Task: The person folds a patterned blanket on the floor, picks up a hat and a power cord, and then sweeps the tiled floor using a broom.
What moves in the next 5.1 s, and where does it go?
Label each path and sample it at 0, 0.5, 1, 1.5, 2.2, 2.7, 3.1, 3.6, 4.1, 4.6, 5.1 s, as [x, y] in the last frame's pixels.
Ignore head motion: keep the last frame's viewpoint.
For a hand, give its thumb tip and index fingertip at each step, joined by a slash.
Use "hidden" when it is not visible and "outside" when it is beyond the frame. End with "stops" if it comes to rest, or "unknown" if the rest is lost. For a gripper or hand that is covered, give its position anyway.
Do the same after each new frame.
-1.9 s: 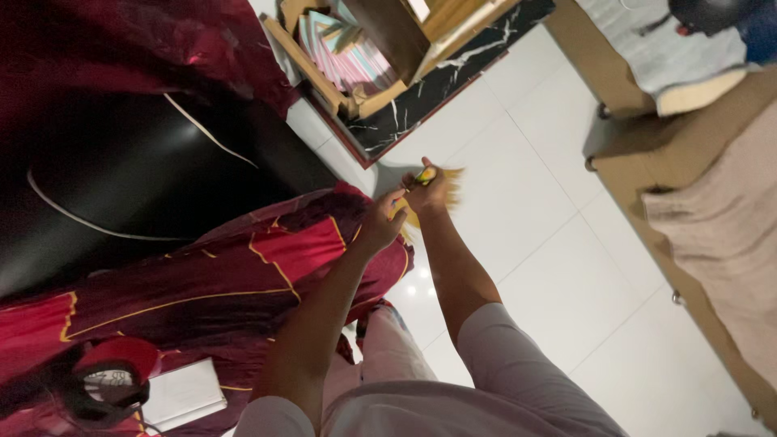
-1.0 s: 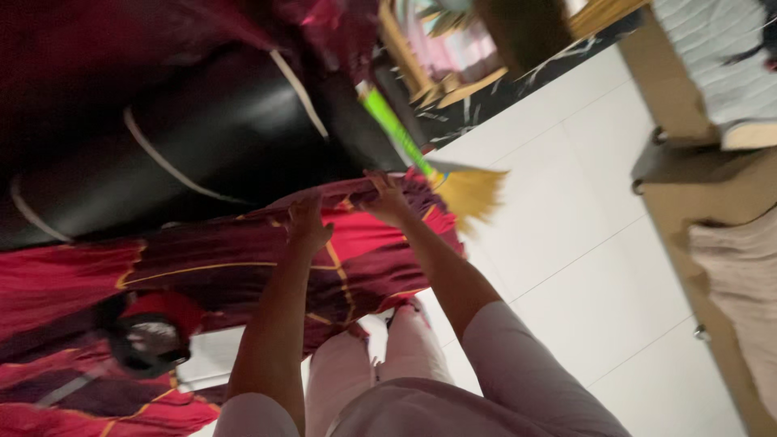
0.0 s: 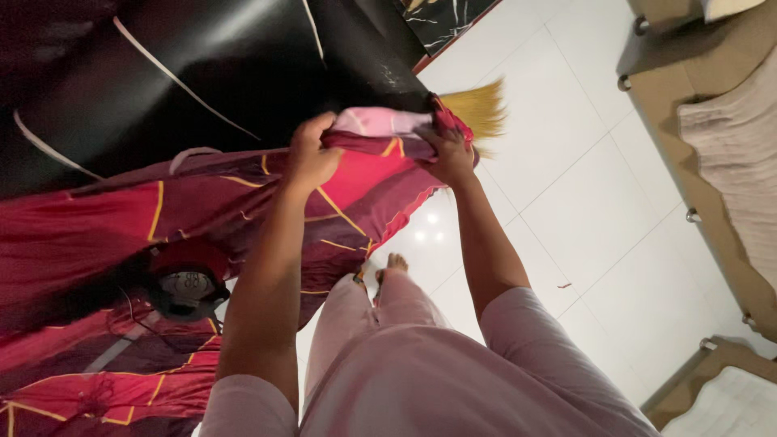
red and purple patterned blanket: [218, 249] [260, 288] [244, 296] [300, 308] [164, 296] [186, 120] [247, 116] [188, 100] [175, 84] [198, 62] [257, 106]
left hand: [334, 141]/[338, 121] [358, 109]/[356, 95] [371, 145]/[364, 119] [418, 166]/[408, 162] [291, 153]/[277, 133] outside outside outside outside outside [391, 125]/[390, 99]
right hand: [420, 160]/[425, 130] [464, 110]/[477, 91] [406, 163]/[399, 157] [492, 213]/[533, 205] [428, 79]/[423, 47] outside outside outside outside outside [444, 54]/[446, 60]

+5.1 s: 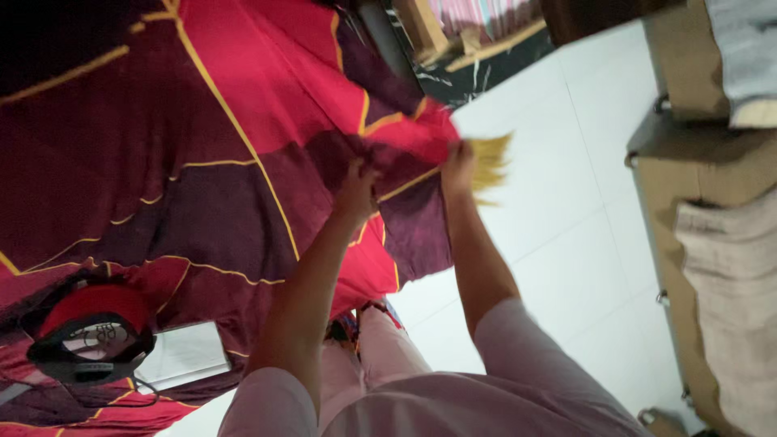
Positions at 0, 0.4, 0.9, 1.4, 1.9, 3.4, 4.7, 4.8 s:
red and purple patterned blanket: [200, 194] [189, 205] [196, 234] [147, 213] stops
red Mickey Mouse cap: [95, 334] [95, 334] [95, 334] [95, 334] [95, 334] outside [443, 98] [452, 52]
left hand: [375, 203]/[379, 174] [373, 192]/[363, 171] [351, 286]/[347, 270] [271, 359]/[263, 340] [146, 366]/[141, 357] outside [387, 125]/[390, 98] [402, 121]/[400, 79]
right hand: [452, 134]/[453, 139] [425, 146]/[444, 125] [400, 263]/[421, 246] [297, 362]/[295, 339] [211, 368]/[218, 344] outside [464, 157]/[443, 129] [465, 109]/[444, 88]

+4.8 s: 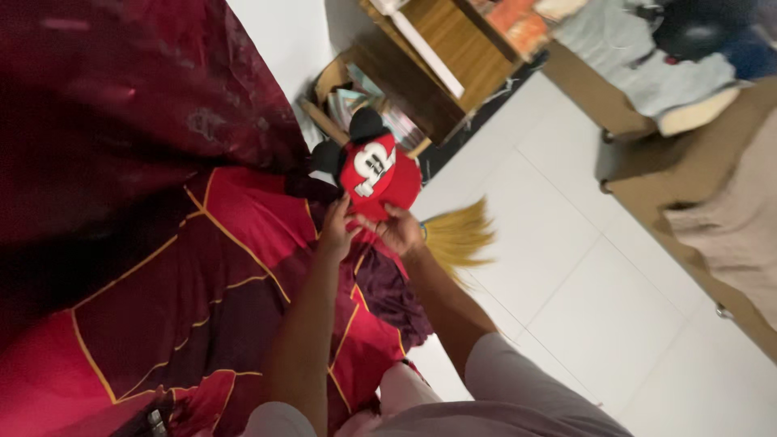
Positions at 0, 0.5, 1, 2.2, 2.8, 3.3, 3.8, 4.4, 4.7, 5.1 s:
red Mickey Mouse cap: [374, 169] [366, 108] [355, 103] stops
black power adapter with cord: [155, 420] [155, 420] [155, 420] [155, 420] [155, 420] [155, 420] outside outside outside outside
left hand: [358, 220]/[349, 194] [353, 160]/[358, 154] [354, 185]/[355, 182] outside outside outside outside outside outside outside
right hand: [388, 201]/[374, 192] [374, 130]/[361, 129] [372, 149]/[371, 151] outside outside outside outside outside outside outside

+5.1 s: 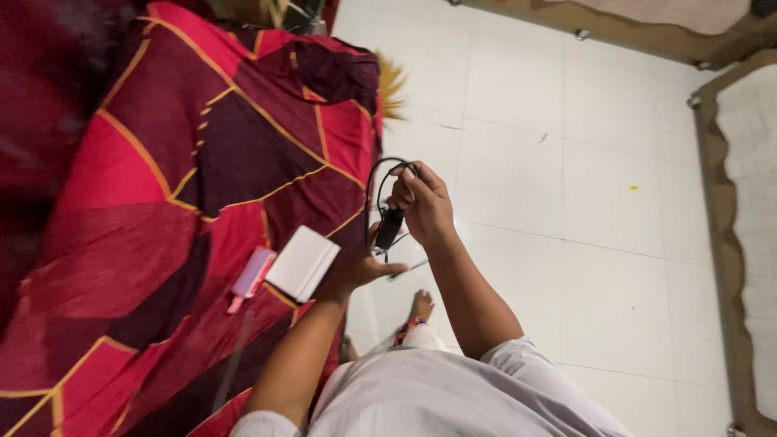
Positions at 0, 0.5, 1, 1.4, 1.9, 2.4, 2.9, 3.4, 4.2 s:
black power adapter with cord: [388, 225] [492, 157] [477, 87] [455, 5] outside outside outside outside outside
left hand: [401, 267]/[391, 236] [477, 185]/[468, 163] [464, 77]/[458, 72] [487, 26]/[478, 17] outside outside outside outside outside
right hand: [408, 173]/[400, 175] [564, 99]/[554, 105] [501, 92]/[496, 87] [468, 60]/outside outside outside outside outside [302, 0]/[301, 5]

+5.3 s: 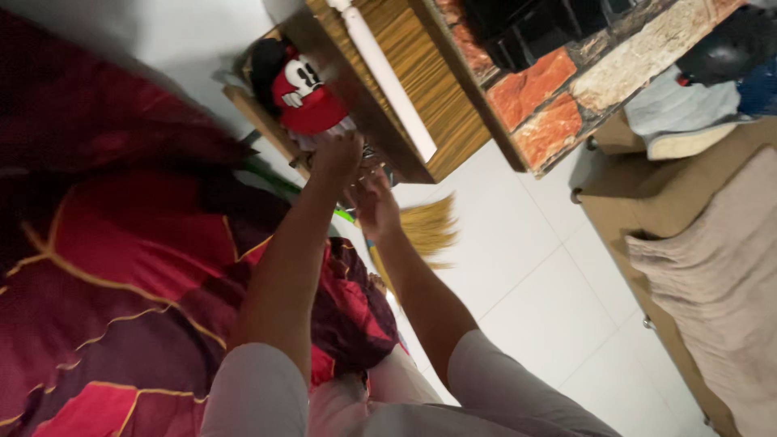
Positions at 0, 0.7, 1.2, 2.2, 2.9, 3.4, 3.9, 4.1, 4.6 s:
red and purple patterned blanket: [158, 322] [158, 322] [158, 322] [158, 322] [129, 337] [121, 331] [140, 330] [147, 327] [101, 343]
black power adapter with cord: [368, 161] [350, 156] stops
left hand: [358, 160]/[354, 144] [328, 181]/[329, 147] [306, 351]/[308, 329] outside [227, 203]/[214, 170] unknown
right hand: [374, 180]/[371, 165] [363, 196]/[359, 181] [324, 324]/[320, 312] [241, 402]/[240, 388] [278, 213]/[288, 188] [259, 162]/[261, 157] [264, 224]/[273, 217] [262, 272]/[267, 270] [245, 259]/[234, 248]

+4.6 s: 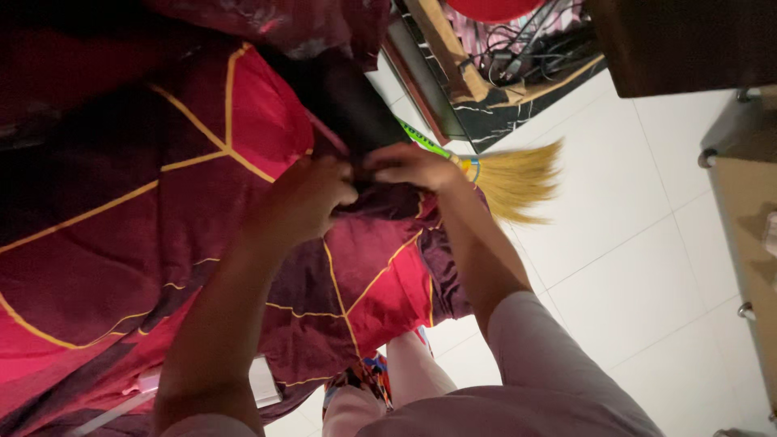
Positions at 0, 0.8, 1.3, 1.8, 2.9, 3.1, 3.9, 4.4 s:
red and purple patterned blanket: [225, 249] [253, 230] [259, 229] [258, 222] [297, 245] [338, 265] [307, 265] [377, 306]
left hand: [339, 217]/[344, 204] [365, 61]/[328, 22] [362, 59]/[319, 31] [358, 56]/[322, 16] [436, 199]/[436, 188] [390, 113]/[383, 96] [462, 261]/[468, 260] [443, 240]/[432, 235]
right hand: [376, 177]/[363, 162] [401, 67]/[397, 49] [417, 137]/[411, 130] [391, 71]/[398, 41] [552, 232]/[552, 230] [509, 260]/[523, 256] [516, 282]/[514, 290] [479, 283]/[494, 276]

